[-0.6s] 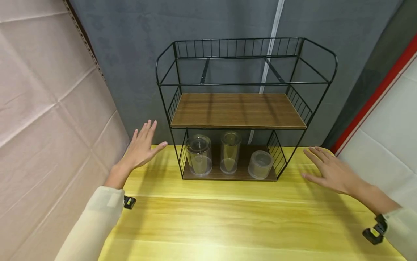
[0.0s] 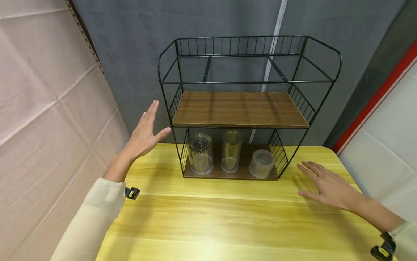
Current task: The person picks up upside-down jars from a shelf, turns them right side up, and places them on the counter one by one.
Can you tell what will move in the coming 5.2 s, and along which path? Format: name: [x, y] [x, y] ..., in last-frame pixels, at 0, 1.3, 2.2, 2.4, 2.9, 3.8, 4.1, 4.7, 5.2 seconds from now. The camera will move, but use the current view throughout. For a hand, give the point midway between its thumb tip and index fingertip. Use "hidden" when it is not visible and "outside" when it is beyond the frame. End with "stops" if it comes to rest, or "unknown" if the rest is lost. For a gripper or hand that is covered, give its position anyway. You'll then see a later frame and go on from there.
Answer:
short frosted plastic jar: [262, 164] [262, 164] [261, 164] [261, 163] [261, 164] [258, 167] [256, 169] [244, 171] [235, 166]
left hand: [162, 114] [182, 107] [182, 107] unknown
right hand: [300, 180] [269, 168] [261, 158] [261, 158] [261, 159] [259, 163] [258, 164] [250, 167] [247, 161]

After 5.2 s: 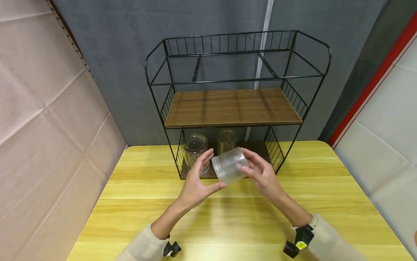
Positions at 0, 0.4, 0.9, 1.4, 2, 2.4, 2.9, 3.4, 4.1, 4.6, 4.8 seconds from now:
short frosted plastic jar: [230, 165] [228, 165] [222, 169] [211, 173] [198, 179] [189, 183] [181, 187] [176, 188] [171, 189] stops
left hand: [219, 166] [220, 168] [214, 170] [205, 172] [195, 176] [188, 181] [181, 183] [175, 185] [172, 186] [173, 184] [175, 180]
right hand: [242, 160] [239, 160] [239, 164] [256, 161] [296, 153] [313, 137] [306, 119] [299, 108] [291, 108] stops

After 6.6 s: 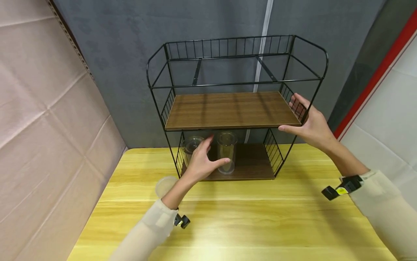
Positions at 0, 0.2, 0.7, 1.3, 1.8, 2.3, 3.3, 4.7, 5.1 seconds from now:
tall narrow clear jar: [226, 153] [226, 153] [227, 153] [227, 153] [228, 153] [229, 156] [239, 165] [251, 163] [256, 162]
left hand: [221, 147] [223, 145] [228, 140] [230, 138] [230, 139] [229, 141] [228, 148] [219, 158] [190, 147]
right hand: [290, 111] [290, 111] [290, 111] [289, 111] [289, 111] [290, 111] [275, 159] [274, 160] [281, 155]

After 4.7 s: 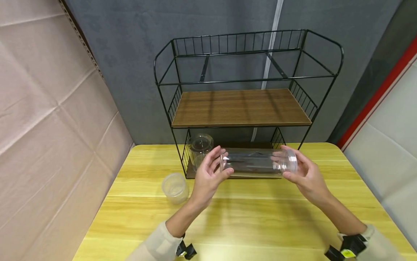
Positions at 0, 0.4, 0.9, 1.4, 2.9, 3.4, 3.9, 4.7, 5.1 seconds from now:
tall narrow clear jar: [259, 162] [264, 161] [273, 161] [282, 172] [288, 180] stops
left hand: [226, 157] [197, 145] [171, 121] [178, 111] stops
right hand: [282, 160] [290, 155] [296, 152] [294, 159] [291, 172] [270, 173] [235, 164] [214, 148] [207, 145]

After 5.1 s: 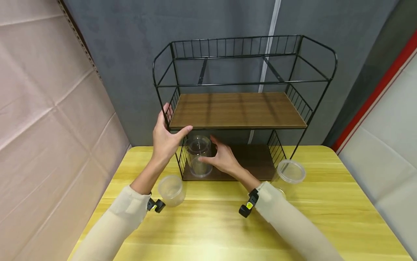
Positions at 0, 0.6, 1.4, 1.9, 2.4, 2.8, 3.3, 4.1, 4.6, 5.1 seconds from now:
large wide clear jar: [199, 156] [199, 156] [202, 159] [205, 165] [208, 170] [216, 169] [226, 158] [228, 157] [224, 159] [224, 163]
left hand: [178, 113] [179, 113] [177, 114] [172, 121] [164, 135] [177, 151] [196, 162] [207, 166] [202, 165] [200, 162]
right hand: [204, 146] [198, 146] [201, 150] [205, 156] [211, 162] [224, 161] [244, 151] [254, 149] [264, 149] [309, 126]

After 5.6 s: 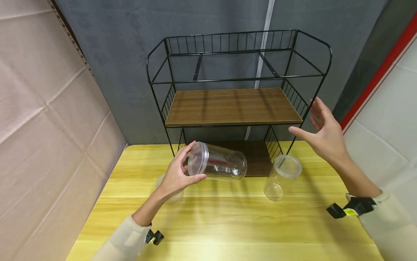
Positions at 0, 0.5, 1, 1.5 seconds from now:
large wide clear jar: [217, 162] [213, 167] [212, 173] [213, 177]
left hand: [200, 159] [204, 161] [209, 166] [213, 171]
right hand: [306, 113] [296, 110] [295, 109] [294, 107]

